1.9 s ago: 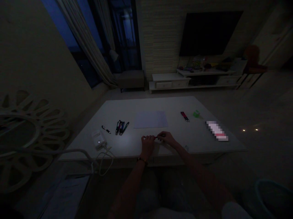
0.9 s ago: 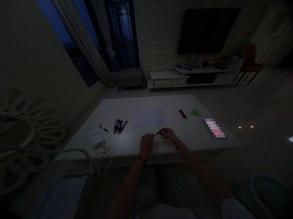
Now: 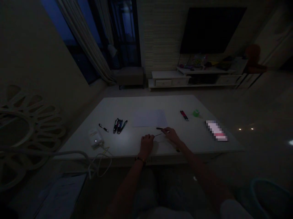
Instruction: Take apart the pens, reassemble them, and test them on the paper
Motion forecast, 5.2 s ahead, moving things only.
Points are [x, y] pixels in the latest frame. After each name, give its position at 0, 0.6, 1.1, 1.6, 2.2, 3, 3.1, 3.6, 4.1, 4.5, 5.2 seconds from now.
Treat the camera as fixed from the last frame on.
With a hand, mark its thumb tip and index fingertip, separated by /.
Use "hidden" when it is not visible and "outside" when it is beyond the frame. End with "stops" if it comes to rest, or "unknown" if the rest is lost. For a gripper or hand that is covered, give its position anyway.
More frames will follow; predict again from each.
red pen barrel: [149, 137] [149, 137] [150, 138] [152, 138] [146, 133] [144, 131] [145, 130] [141, 132] [138, 133] [142, 135] [148, 138]
left hand: [152, 140]/[153, 139] [152, 140]/[153, 138] [153, 140]/[155, 139] [154, 140]/[154, 139] [143, 138]/[142, 133] [143, 132]/[143, 127] [143, 132]/[143, 127] [143, 132]/[141, 132] [140, 134]/[137, 131] [140, 135]/[140, 133] [147, 136]/[147, 135]
right hand: [162, 131]/[161, 131] [162, 131]/[162, 130] [162, 137]/[162, 138] [165, 133]/[165, 131] [191, 137]/[190, 136] [192, 137]/[191, 136] [187, 137]/[186, 136] [160, 133]/[160, 131] [154, 137]/[154, 135] [153, 137]/[152, 137] [155, 136]/[155, 135]

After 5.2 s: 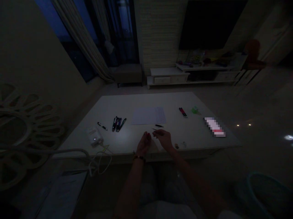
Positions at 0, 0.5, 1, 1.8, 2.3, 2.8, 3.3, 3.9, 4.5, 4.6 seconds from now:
thin pen refill: [157, 130] [157, 130] [157, 130] [158, 130] [155, 134] [156, 134] [155, 135] stops
right hand: [154, 133]/[154, 133] [152, 134]/[152, 135] [151, 136]/[150, 135] [162, 132]/[162, 131] [161, 137]/[158, 135] [162, 136]/[159, 136] [157, 136]/[154, 136] [155, 136]/[152, 132] [161, 129]/[159, 128] [159, 128]/[158, 128]

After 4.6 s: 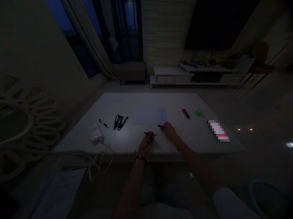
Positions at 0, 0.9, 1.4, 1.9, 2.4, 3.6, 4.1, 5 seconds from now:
black grip section of the red pen: [160, 126] [160, 126] [160, 126] [160, 126] [160, 126] [163, 137] [159, 136] [155, 136]
right hand: [162, 128]/[160, 128] [161, 138]/[160, 135] [162, 139]/[161, 136] [163, 139]/[159, 136] [161, 137]/[160, 131] [165, 139]/[164, 137] [157, 137]/[157, 136] [157, 137]/[157, 145]

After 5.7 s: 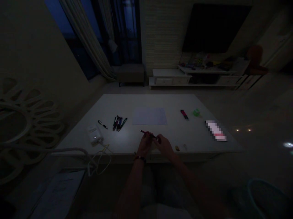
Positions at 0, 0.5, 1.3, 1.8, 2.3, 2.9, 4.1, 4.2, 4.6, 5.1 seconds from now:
red pen barrel: [147, 134] [147, 133] [148, 134] [167, 135] [173, 116] [164, 108] [163, 112] [163, 112] [168, 111] [188, 112]
black grip section of the red pen: [155, 137] [155, 138] [154, 142] [164, 140] [167, 122] [159, 112] [159, 116] [159, 116] hidden hidden
left hand: [149, 133]/[148, 133] [149, 134]/[148, 133] [150, 135]/[149, 134] [162, 140]/[162, 138] [149, 129]/[148, 124] [147, 129]/[147, 123] unknown
right hand: [155, 138]/[155, 143] [156, 136]/[156, 144] [153, 140]/[153, 147] [170, 126]/[167, 131] [179, 108]/[177, 114] [166, 104]/[162, 109] [159, 116]/[158, 117] [159, 115]/[159, 117] [166, 114]/[170, 109] [188, 114]/[189, 111]

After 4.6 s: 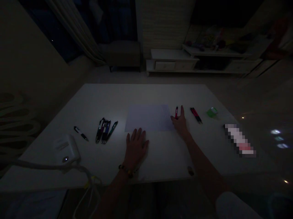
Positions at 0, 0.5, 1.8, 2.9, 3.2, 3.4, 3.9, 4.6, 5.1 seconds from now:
red pen barrel: [177, 113] [205, 115] [206, 120] stops
black and white pen barrel: [100, 129] [100, 129] [98, 127] [154, 153] [154, 152] [153, 151] [150, 150] stops
grip section of the black and white pen: [98, 139] [98, 139] [93, 138] [164, 153] [163, 151] stops
left hand: [147, 142]/[146, 131] [146, 141]/[145, 132] [93, 137]/[96, 140] [158, 159]/[158, 154] [158, 160]/[158, 158] [156, 157]/[157, 157] [157, 158]/[158, 155] stops
right hand: [173, 117]/[178, 109] [202, 116]/[202, 111] [215, 148]/[212, 143] [169, 152]/[168, 164] [164, 154]/[163, 158] [167, 150]/[165, 158] [165, 154]/[165, 156] stops

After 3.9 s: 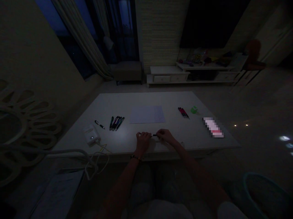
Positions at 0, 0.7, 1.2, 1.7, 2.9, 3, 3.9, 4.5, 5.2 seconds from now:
grip section of the black and white pen: [156, 135] [155, 134] [155, 134] [155, 135] [154, 134] [155, 134] [154, 133] [155, 132] [160, 130]
right hand: [156, 133]/[157, 136] [156, 133]/[156, 136] [156, 133]/[156, 136] [155, 133]/[156, 136] [155, 134]/[156, 134] [156, 132]/[157, 135] [155, 133]/[157, 133] [156, 133]/[157, 132] [163, 128]/[163, 129]

